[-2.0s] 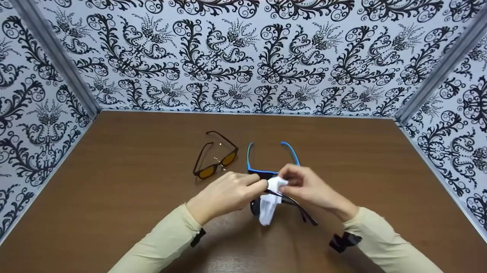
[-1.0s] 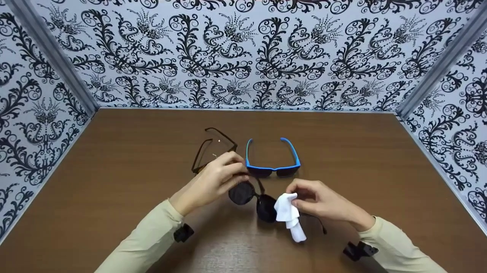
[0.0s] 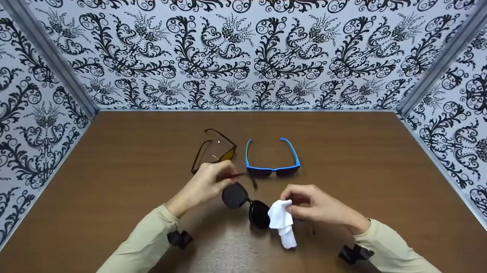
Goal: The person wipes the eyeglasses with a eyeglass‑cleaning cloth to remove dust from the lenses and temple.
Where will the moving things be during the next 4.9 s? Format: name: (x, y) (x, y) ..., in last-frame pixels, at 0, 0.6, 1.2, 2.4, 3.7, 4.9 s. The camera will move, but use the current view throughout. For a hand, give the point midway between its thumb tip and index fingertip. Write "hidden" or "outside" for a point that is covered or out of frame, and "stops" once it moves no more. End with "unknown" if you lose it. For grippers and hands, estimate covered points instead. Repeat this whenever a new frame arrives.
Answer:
black sunglasses with dark lenses: (249, 202) (242, 192) (247, 189) (244, 190) (237, 186) (241, 194)
white cleaning cloth: (282, 221) (282, 214) (279, 206) (268, 185) (284, 189) (262, 184)
left hand: (238, 180) (234, 173) (234, 171) (244, 169) (237, 161) (248, 175)
right hand: (285, 210) (287, 201) (282, 195) (278, 172) (296, 175) (267, 173)

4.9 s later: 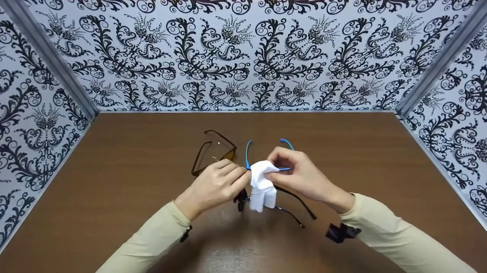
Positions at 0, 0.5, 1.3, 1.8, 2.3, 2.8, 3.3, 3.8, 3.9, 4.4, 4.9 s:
black sunglasses with dark lenses: (242, 196) (234, 190) (156, 163) (145, 151) (139, 162) (141, 166) stops
amber-lens glasses: (217, 159) (217, 159) (217, 159) (217, 159) (217, 159) (217, 159) (215, 163) (224, 159) (226, 155) (243, 166) (251, 175)
white cleaning cloth: (263, 185) (271, 187) (301, 183) (300, 186) (299, 189) (299, 191) (299, 194) (298, 193) (298, 192) (284, 186) (265, 176)
left hand: (248, 176) (245, 178) (152, 148) (137, 153) (168, 160) (179, 163) (198, 171) (201, 167) (203, 165) (218, 174) (237, 176)
right hand: (267, 175) (280, 177) (314, 176) (312, 179) (310, 182) (311, 183) (310, 185) (309, 186) (309, 185) (291, 178) (269, 169)

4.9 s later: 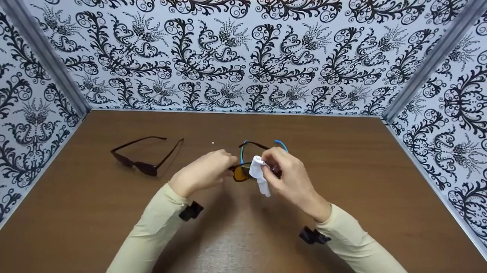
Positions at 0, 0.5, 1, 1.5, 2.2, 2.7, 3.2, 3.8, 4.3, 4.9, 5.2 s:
amber-lens glasses: (252, 165) (255, 163) (251, 162) (259, 151) (273, 152) (271, 153) (273, 152) (282, 150) (287, 146) (284, 153) (282, 152)
white cleaning cloth: (259, 174) (253, 166) (250, 171) (257, 164) (259, 163) (268, 156) (268, 159) (267, 165) (277, 160) (273, 170) (277, 164)
left hand: (232, 174) (235, 170) (233, 169) (240, 166) (250, 166) (252, 164) (252, 166) (259, 167) (264, 164) (263, 171) (262, 171)
right hand: (264, 167) (254, 164) (247, 166) (256, 161) (261, 162) (270, 157) (269, 161) (266, 166) (275, 163) stops

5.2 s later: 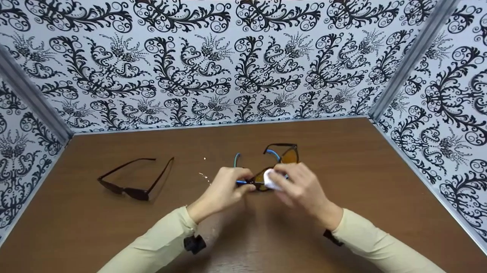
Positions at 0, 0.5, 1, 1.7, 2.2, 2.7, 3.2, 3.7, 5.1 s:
amber-lens glasses: (275, 165) (273, 165) (262, 167) (263, 172) (263, 174) (261, 174) (259, 176) stops
white cleaning cloth: (272, 179) (272, 182) (288, 164) (271, 179) (273, 178) (271, 175) (268, 177) (269, 179) (285, 171)
left hand: (257, 187) (252, 186) (241, 189) (240, 192) (240, 193) stops
right hand: (271, 182) (277, 183) (289, 167) (281, 175) (280, 176) (278, 174) (275, 177) (276, 178) (286, 166)

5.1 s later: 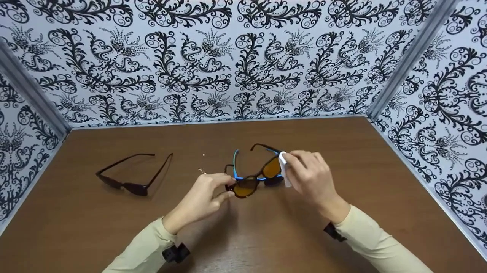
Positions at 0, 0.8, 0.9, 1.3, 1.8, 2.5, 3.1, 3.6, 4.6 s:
amber-lens glasses: (258, 175) (255, 169) (250, 160) (230, 139) (233, 150) (234, 160) (244, 178) (255, 184) (259, 191)
white cleaning cloth: (285, 168) (287, 165) (289, 167) (287, 176) (292, 176) (283, 185) (269, 193) (249, 188) (245, 192)
left hand: (237, 191) (234, 188) (230, 182) (208, 162) (211, 168) (217, 183) (228, 200) (237, 206) (242, 209)
right hand: (285, 162) (292, 165) (293, 167) (291, 176) (298, 176) (287, 183) (273, 193) (250, 189) (245, 190)

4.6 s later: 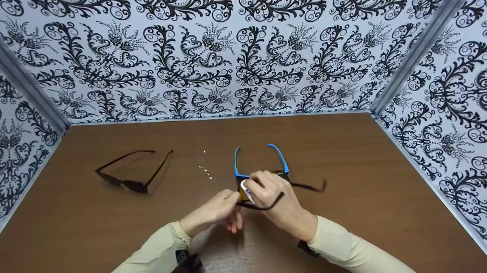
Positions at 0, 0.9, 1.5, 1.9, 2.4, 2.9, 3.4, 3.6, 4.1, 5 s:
white cleaning cloth: (247, 190) (257, 206) (256, 204) (249, 198) (242, 195) (244, 189) (242, 191) (246, 202) (264, 196) (274, 201)
left hand: (243, 208) (249, 207) (249, 205) (249, 208) (248, 213) (244, 212) (246, 214) (247, 215) (241, 217) (242, 218)
right hand: (247, 188) (247, 201) (248, 199) (247, 201) (245, 197) (246, 191) (245, 194) (245, 203) (261, 190) (274, 189)

